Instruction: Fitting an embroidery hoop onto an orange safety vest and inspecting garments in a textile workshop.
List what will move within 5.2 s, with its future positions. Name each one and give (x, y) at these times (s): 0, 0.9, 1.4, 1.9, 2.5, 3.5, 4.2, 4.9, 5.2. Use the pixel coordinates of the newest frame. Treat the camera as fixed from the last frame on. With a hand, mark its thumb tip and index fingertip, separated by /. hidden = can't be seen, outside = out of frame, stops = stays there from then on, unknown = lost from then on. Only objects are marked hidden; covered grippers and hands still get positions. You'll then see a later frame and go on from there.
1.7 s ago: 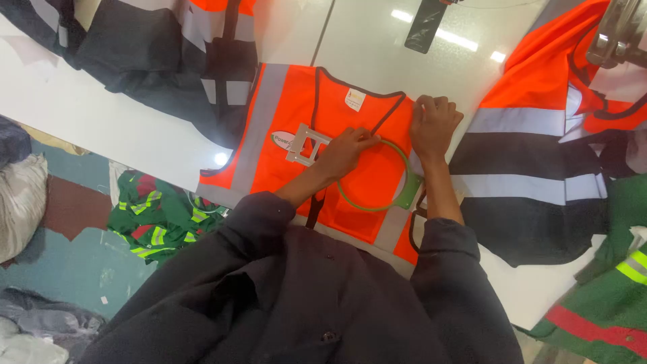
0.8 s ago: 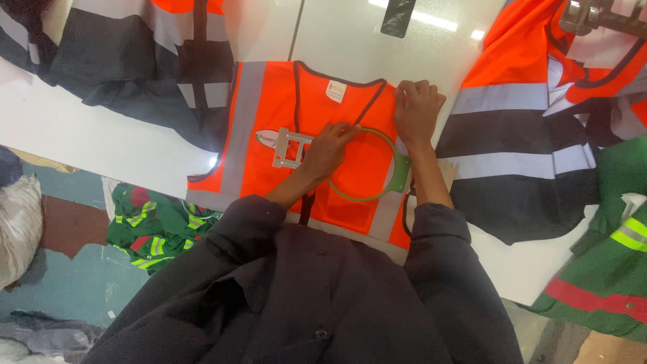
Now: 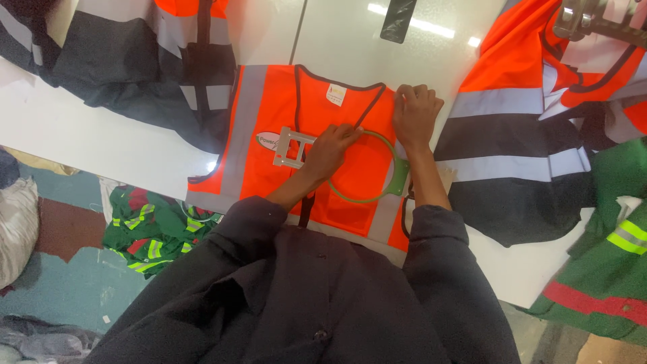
green embroidery hoop with metal brackets: (361, 166) (361, 165) (362, 165) (367, 162) (369, 164) (375, 163) (374, 162) (379, 158) (372, 158)
left hand: (341, 146)/(361, 127) (341, 145)/(359, 126) (343, 144)/(358, 126) (277, 133)/(274, 119) (358, 177)/(353, 149) (362, 160)/(353, 130) (364, 170)/(351, 137) (365, 143)/(359, 122) (375, 122)/(369, 112)
right hand: (398, 94)/(398, 93) (399, 92)/(398, 92) (397, 94)/(397, 92) (395, 163)/(405, 149) (398, 163)/(400, 147) (404, 165)/(406, 141) (388, 162)/(407, 146) (400, 155)/(415, 137) (405, 109)/(414, 97)

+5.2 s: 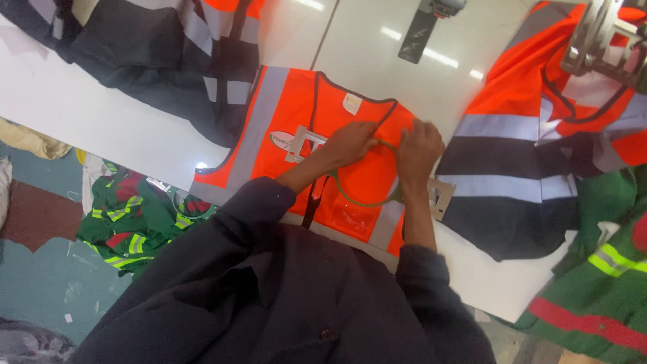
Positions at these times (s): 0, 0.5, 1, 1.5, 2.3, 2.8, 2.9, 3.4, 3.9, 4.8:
green embroidery hoop with metal brackets: (368, 173) (363, 175) (363, 176) (364, 175) (369, 168) (364, 169) (364, 169) (364, 167) (371, 186) (370, 161)
orange safety vest with reflective stripes: (320, 165) (317, 156) (319, 151) (321, 146) (319, 134) (319, 134) (319, 134) (319, 134) (319, 134) (326, 144)
left hand: (374, 140)/(370, 130) (368, 143)/(377, 119) (366, 148)/(378, 122) (368, 137)/(373, 128) (347, 154)/(348, 138) (340, 148)/(344, 141) (340, 147)/(345, 140) (342, 145)/(344, 140) (307, 146)/(305, 131) (333, 181)/(329, 169)
right hand: (403, 131)/(412, 121) (398, 108)/(397, 106) (397, 109)/(397, 107) (398, 110)/(399, 105) (398, 157)/(400, 147) (394, 156)/(392, 146) (395, 156)/(391, 144) (394, 155)/(393, 143) (388, 188)/(403, 174) (386, 172)/(408, 157)

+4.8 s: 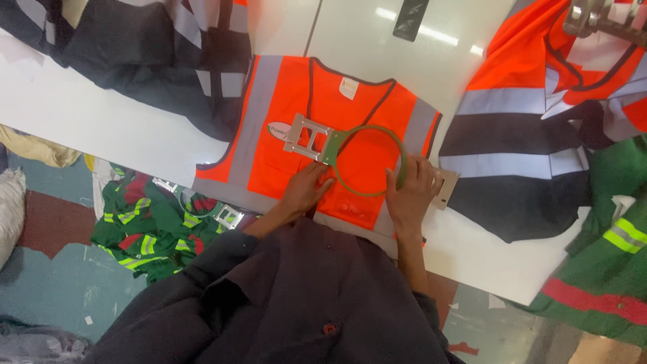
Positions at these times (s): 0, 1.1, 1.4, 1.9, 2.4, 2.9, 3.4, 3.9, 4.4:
green embroidery hoop with metal brackets: (370, 161) (370, 161) (371, 160) (370, 161) (373, 162) (371, 167) (371, 167) (371, 167) (363, 177)
left hand: (333, 184)/(329, 171) (340, 190)/(336, 181) (341, 192)/(340, 186) (345, 195)/(346, 188) (347, 194)/(347, 187) (295, 215)/(292, 183) (283, 223)/(276, 180) (262, 213)/(274, 185) (332, 175)/(328, 137)
right hand: (387, 172)/(408, 155) (403, 160)/(402, 147) (403, 159)/(401, 145) (403, 160)/(401, 145) (403, 161)/(403, 146) (360, 240)/(385, 218) (365, 254)/(384, 230) (384, 247)/(387, 229) (387, 193)/(411, 177)

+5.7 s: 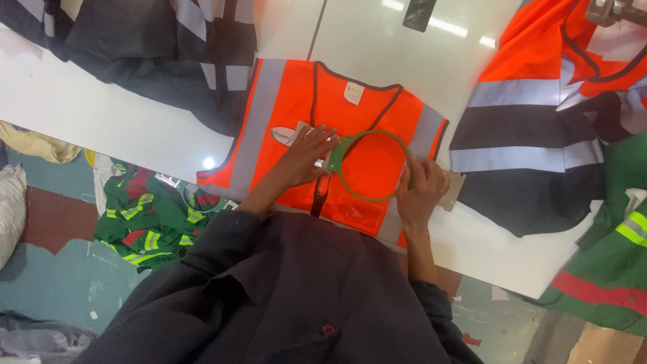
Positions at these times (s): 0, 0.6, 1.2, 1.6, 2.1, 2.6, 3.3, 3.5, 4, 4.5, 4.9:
green embroidery hoop with metal brackets: (375, 166) (377, 165) (379, 166) (375, 168) (375, 169) (377, 169) (379, 177) (379, 177) (376, 169) (370, 183) (371, 181)
left hand: (332, 177)/(337, 139) (331, 177)/(339, 142) (381, 167)/(384, 141) (367, 156)/(378, 130) (367, 153)/(381, 124) (371, 167)/(377, 146) (282, 215)/(298, 195) (283, 213)/(299, 198) (356, 157)/(364, 142) (356, 156)/(370, 136) (355, 154)/(371, 134)
right hand: (406, 171)/(412, 161) (408, 169)/(414, 159) (393, 162)/(409, 149) (397, 164)/(407, 145) (399, 164)/(410, 142) (393, 171)/(413, 155) (390, 243)/(393, 228) (388, 246)/(391, 231) (400, 178)/(414, 162) (405, 175)/(408, 152) (406, 176)/(407, 150)

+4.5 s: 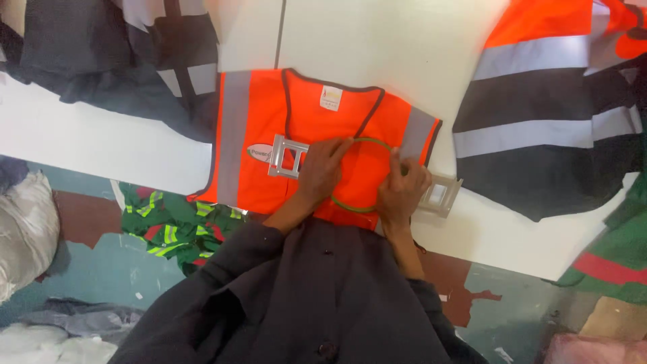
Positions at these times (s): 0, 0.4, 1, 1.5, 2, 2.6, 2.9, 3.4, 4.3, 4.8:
left hand: (339, 156)/(350, 134) (337, 153)/(351, 131) (365, 123)/(356, 124) (365, 120)/(359, 120) (364, 126)/(359, 125) (321, 188)/(317, 187) (319, 185)/(320, 185) (329, 195)/(319, 189) (341, 151)/(351, 132) (340, 153)/(352, 131)

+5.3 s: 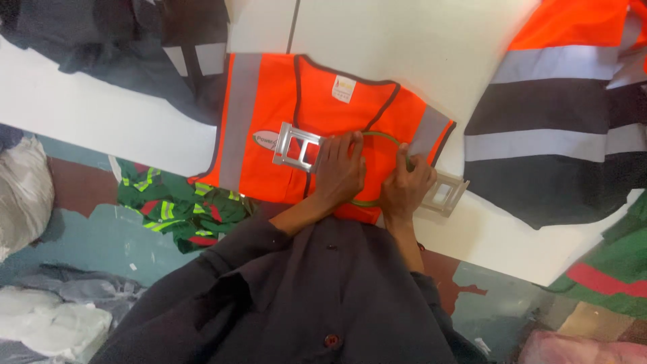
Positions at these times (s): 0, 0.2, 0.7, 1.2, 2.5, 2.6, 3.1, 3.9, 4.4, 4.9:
green embroidery hoop with metal brackets: (370, 169) (369, 172) (371, 174) (370, 172) (367, 192) (368, 187) (366, 195) (368, 180) (363, 165) (231, 212)
orange safety vest with reflective stripes: (315, 158) (315, 158) (315, 158) (315, 158) (310, 194) (310, 190) (313, 198) (313, 187) (309, 168) (223, 267)
left hand: (362, 162)/(356, 134) (363, 160)/(358, 134) (359, 159)/(359, 134) (356, 160)/(358, 137) (364, 165)/(362, 159) (362, 162)/(360, 158) (331, 176)/(325, 161) (338, 189)/(334, 187) (330, 186)/(329, 183) (201, 253)/(201, 218)
right hand: (399, 170)/(402, 147) (399, 168)/(403, 146) (393, 167)/(405, 145) (391, 170)/(401, 149) (400, 181)/(404, 176) (401, 174)/(418, 183) (425, 198)/(436, 191) (398, 203)/(406, 188) (400, 180)/(398, 171) (295, 230)/(295, 215)

